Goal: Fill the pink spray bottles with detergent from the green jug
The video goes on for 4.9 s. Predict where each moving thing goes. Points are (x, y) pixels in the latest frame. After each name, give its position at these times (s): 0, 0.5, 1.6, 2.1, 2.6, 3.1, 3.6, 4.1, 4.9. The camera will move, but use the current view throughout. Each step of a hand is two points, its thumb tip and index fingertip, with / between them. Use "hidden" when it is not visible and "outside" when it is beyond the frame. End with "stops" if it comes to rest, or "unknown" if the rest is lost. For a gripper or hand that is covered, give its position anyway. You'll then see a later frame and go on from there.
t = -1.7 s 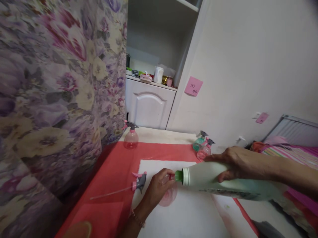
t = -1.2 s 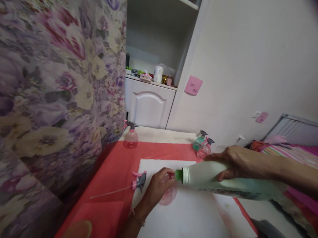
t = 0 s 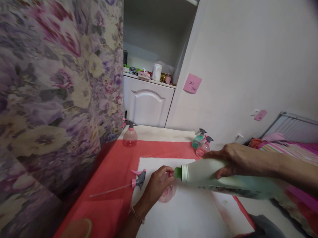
right hand: (216, 178)/(208, 165) (216, 178)/(204, 161) (216, 177)/(207, 163) (215, 177)/(204, 161) (215, 177)/(204, 161) (215, 177)/(204, 162) (214, 177)/(203, 160) stops

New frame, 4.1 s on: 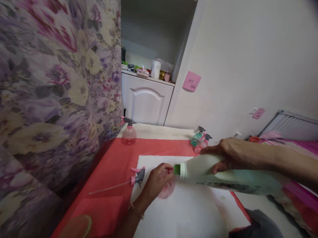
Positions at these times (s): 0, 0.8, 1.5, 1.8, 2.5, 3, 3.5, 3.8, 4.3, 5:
pale green detergent jug: (227, 176) (227, 175) (227, 175) (227, 174) (227, 174) (227, 174) (227, 174) (228, 178) (219, 174) (186, 151)
left hand: (172, 175)/(174, 170) (172, 175)/(174, 171) (172, 175)/(174, 170) (173, 175)/(174, 170) (172, 174)/(174, 170) (172, 175)/(174, 170) (172, 174)/(174, 170) (172, 174)/(173, 170) (165, 168)/(168, 164) (157, 175)/(160, 172)
right hand: (212, 172)/(201, 157) (212, 172)/(200, 156) (212, 172)/(201, 158) (212, 172)/(200, 157) (211, 172)/(202, 159) (211, 171)/(202, 160) (210, 171)/(201, 160) (213, 174)/(202, 158) (222, 159)/(217, 150) (193, 155)/(199, 145)

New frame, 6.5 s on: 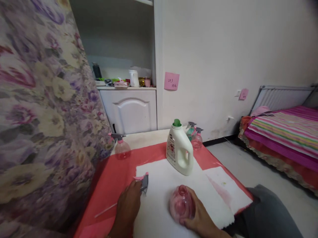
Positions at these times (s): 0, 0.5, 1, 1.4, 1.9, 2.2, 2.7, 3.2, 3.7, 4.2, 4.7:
round translucent pink bottle: (181, 204) (183, 204) (183, 204) (182, 203) (182, 203) (183, 204) (184, 204) (185, 206) (193, 213) (193, 214) (194, 216)
grey and pink spray head with tube: (143, 183) (150, 172) (162, 180) (176, 175) (177, 180) (179, 179) (180, 179) (177, 178) (178, 179) (180, 182) (181, 182)
left hand: (139, 190)/(143, 189) (154, 185)/(147, 176) (182, 185)/(165, 175) (188, 184)/(176, 175) (186, 190)/(177, 182) (189, 189)/(180, 181) (187, 190)/(180, 182) (185, 192)/(179, 184) (185, 196)/(179, 183) (185, 197)/(178, 187) (188, 200)/(180, 186)

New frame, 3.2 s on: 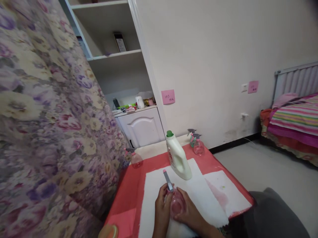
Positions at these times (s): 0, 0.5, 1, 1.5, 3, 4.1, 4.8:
left hand: (172, 191)/(170, 185) (173, 194)/(170, 185) (173, 195)/(169, 188) (174, 198)/(170, 187) (172, 183)/(173, 182) stops
right hand: (176, 215)/(177, 188) (172, 193)/(169, 184) (172, 195)/(169, 191) (175, 195)/(171, 191) (171, 194)/(171, 190) (170, 194)/(170, 189) (172, 192)/(173, 189)

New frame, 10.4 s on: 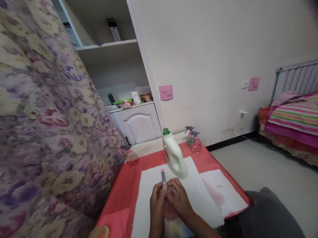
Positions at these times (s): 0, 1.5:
round translucent pink bottle: (170, 210) (172, 201)
left hand: (166, 185)/(167, 184) (164, 211)/(162, 199)
right hand: (166, 192)/(165, 190) (176, 207)/(178, 189)

